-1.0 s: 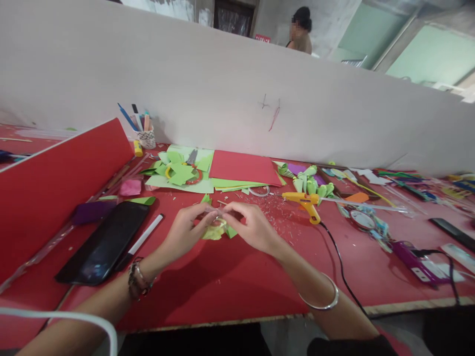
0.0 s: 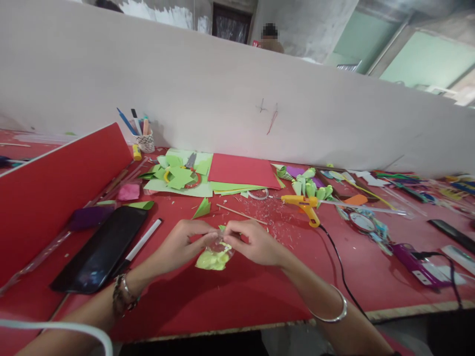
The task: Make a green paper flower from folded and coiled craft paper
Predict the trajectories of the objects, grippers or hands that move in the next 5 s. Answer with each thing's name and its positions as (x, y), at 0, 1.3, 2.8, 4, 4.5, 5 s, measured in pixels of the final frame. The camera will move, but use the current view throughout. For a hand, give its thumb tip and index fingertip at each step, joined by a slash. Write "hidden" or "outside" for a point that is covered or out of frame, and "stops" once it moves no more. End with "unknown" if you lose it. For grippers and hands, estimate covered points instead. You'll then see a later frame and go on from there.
small clear zip bag of yellow pieces: (215, 255) (180, 209) stops
thin wooden stick: (240, 214) (240, 212) (234, 241) stops
folded green paper triangle: (222, 227) (222, 227) (222, 227) (228, 235) (230, 234) (228, 229)
folded green paper triangle: (203, 209) hidden (230, 215) (224, 212) stops
right hand: (225, 241)/(228, 248) (254, 214)/(252, 216) (249, 237)/(244, 238) (235, 244)/(232, 244) stops

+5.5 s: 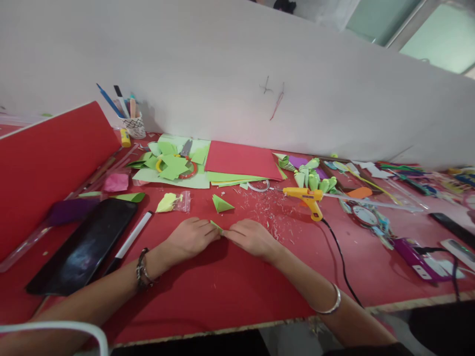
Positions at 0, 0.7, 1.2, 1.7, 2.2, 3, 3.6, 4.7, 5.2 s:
left hand: (217, 236)/(218, 234) (218, 237)/(215, 237) (217, 237)/(217, 240) (215, 238)/(219, 240) (217, 235)/(217, 236) (212, 239)/(212, 237) (212, 232)/(209, 235) (213, 236)/(200, 240) (218, 236)/(211, 252)

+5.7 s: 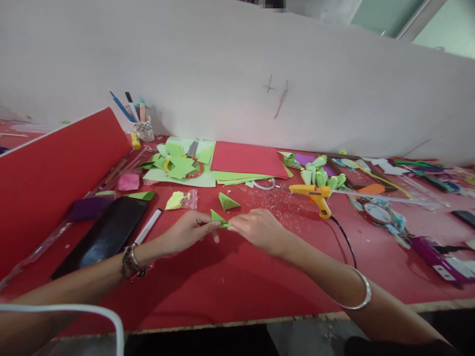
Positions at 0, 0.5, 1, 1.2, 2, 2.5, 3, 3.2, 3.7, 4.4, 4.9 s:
thin wooden stick: hidden hidden hidden hidden (224, 238) (224, 243) (224, 248) (220, 235) hidden hidden (223, 231)
folded green paper triangle: (219, 220) (217, 219) (217, 221) (217, 227) (222, 237) (214, 234) (217, 234) (218, 234) (220, 239) (221, 234) (222, 231)
left hand: (221, 225)/(218, 242) (219, 223)/(210, 240) (219, 225)/(217, 245) (216, 232)/(212, 243) (217, 239)/(214, 244) (221, 238)/(212, 257) (214, 252)/(208, 258) (219, 238)/(204, 255) (214, 237)/(209, 244) (224, 235)/(204, 248) (210, 231)/(208, 238)
right hand: (232, 229)/(237, 232) (228, 226)/(231, 230) (225, 229)/(235, 230) (225, 233)/(234, 236) (226, 237)/(236, 249) (223, 242)/(230, 239) (225, 248)/(235, 260) (223, 237)/(228, 243) (224, 239)/(232, 243) (231, 232)/(232, 236) (225, 233)/(234, 245)

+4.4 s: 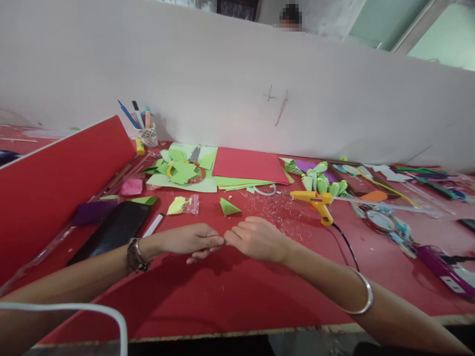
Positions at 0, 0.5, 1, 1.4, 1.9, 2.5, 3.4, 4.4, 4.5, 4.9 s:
thin wooden stick: hidden (224, 236) (231, 234) (239, 227) (262, 214) (263, 201) (244, 231) (236, 238) (244, 234) (234, 252)
folded green paper triangle: (222, 240) (223, 236) (222, 234) (217, 226) (206, 213) (208, 205) hidden (211, 214) stops
folded green paper triangle: (229, 208) (229, 208) (229, 208) (229, 208) (229, 208) (229, 208) (236, 236) (226, 232) (224, 229) (228, 249)
left hand: (225, 240)/(205, 254) (211, 236)/(209, 243) (209, 230)/(204, 236) (205, 226)/(199, 228) (201, 216)/(192, 218) (213, 208)/(192, 210) (236, 227)/(235, 233) (223, 225)/(223, 231) (221, 222)/(221, 227) (228, 246)/(230, 240)
right hand: (232, 237)/(233, 241) (226, 239)/(235, 251) (230, 236)/(233, 245) (255, 227)/(260, 241) (278, 219)/(285, 232) (269, 206)/(266, 215) (267, 233)/(262, 236) (264, 234)/(250, 230) (265, 234)/(251, 227) (252, 248)/(241, 246)

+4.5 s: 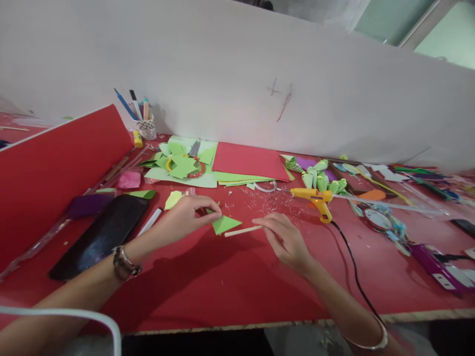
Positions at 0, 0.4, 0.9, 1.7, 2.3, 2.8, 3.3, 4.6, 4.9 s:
thin wooden stick: (244, 230) (233, 247) (236, 251) (233, 247) (229, 242) (225, 237) (228, 239) (223, 253) (228, 255)
folded green paper triangle: (224, 224) (227, 245) (234, 248) (231, 244) (227, 239) (223, 237) (222, 235) (221, 247) (221, 251)
left hand: (222, 218)/(222, 222) (228, 242)/(230, 236) (228, 258)/(230, 248) (228, 252)/(230, 247) (224, 241)/(221, 243) (221, 237)/(218, 240) (221, 238)/(216, 239) unknown
right hand: (266, 231)/(251, 224) (251, 245)/(240, 242) (246, 252)/(240, 248) (236, 251)/(238, 253) (234, 244)/(230, 240) (232, 238)/(231, 237) (231, 241)/(236, 243) (231, 253)/(237, 265) (230, 257)/(237, 270)

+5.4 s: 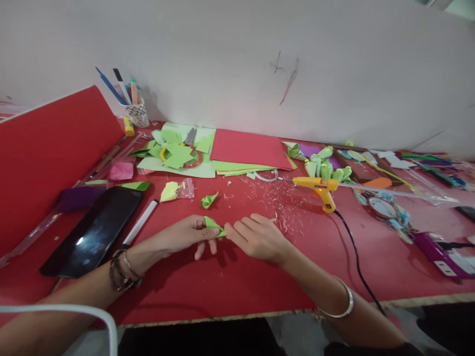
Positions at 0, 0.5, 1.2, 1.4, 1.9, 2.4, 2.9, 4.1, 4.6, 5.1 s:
thin wooden stick: (225, 234) (228, 239) (226, 235) (228, 240) (227, 238) (230, 242) (227, 243) (230, 246) (225, 259) (226, 247)
folded green paper triangle: (214, 226) (219, 236) (216, 230) (220, 239) (223, 237) (227, 241) (223, 244) (218, 249) (217, 262) (220, 247)
left hand: (223, 231)/(222, 245) (223, 237)/(217, 253) (223, 232)/(219, 254) (223, 244)/(213, 256) (223, 236)/(212, 257) (216, 239)/(212, 247) (224, 245)/(206, 259) (216, 259)/(192, 283) (223, 268)/(190, 283) (207, 246)/(205, 248)
right hand: (234, 234)/(227, 229) (230, 240)/(236, 247) (232, 233)/(234, 234) (229, 242)/(236, 243) (230, 238)/(233, 238) (231, 243)/(236, 254) (234, 242)/(236, 244) (239, 242)/(239, 244) (229, 257)/(223, 249) (228, 249)/(234, 245)

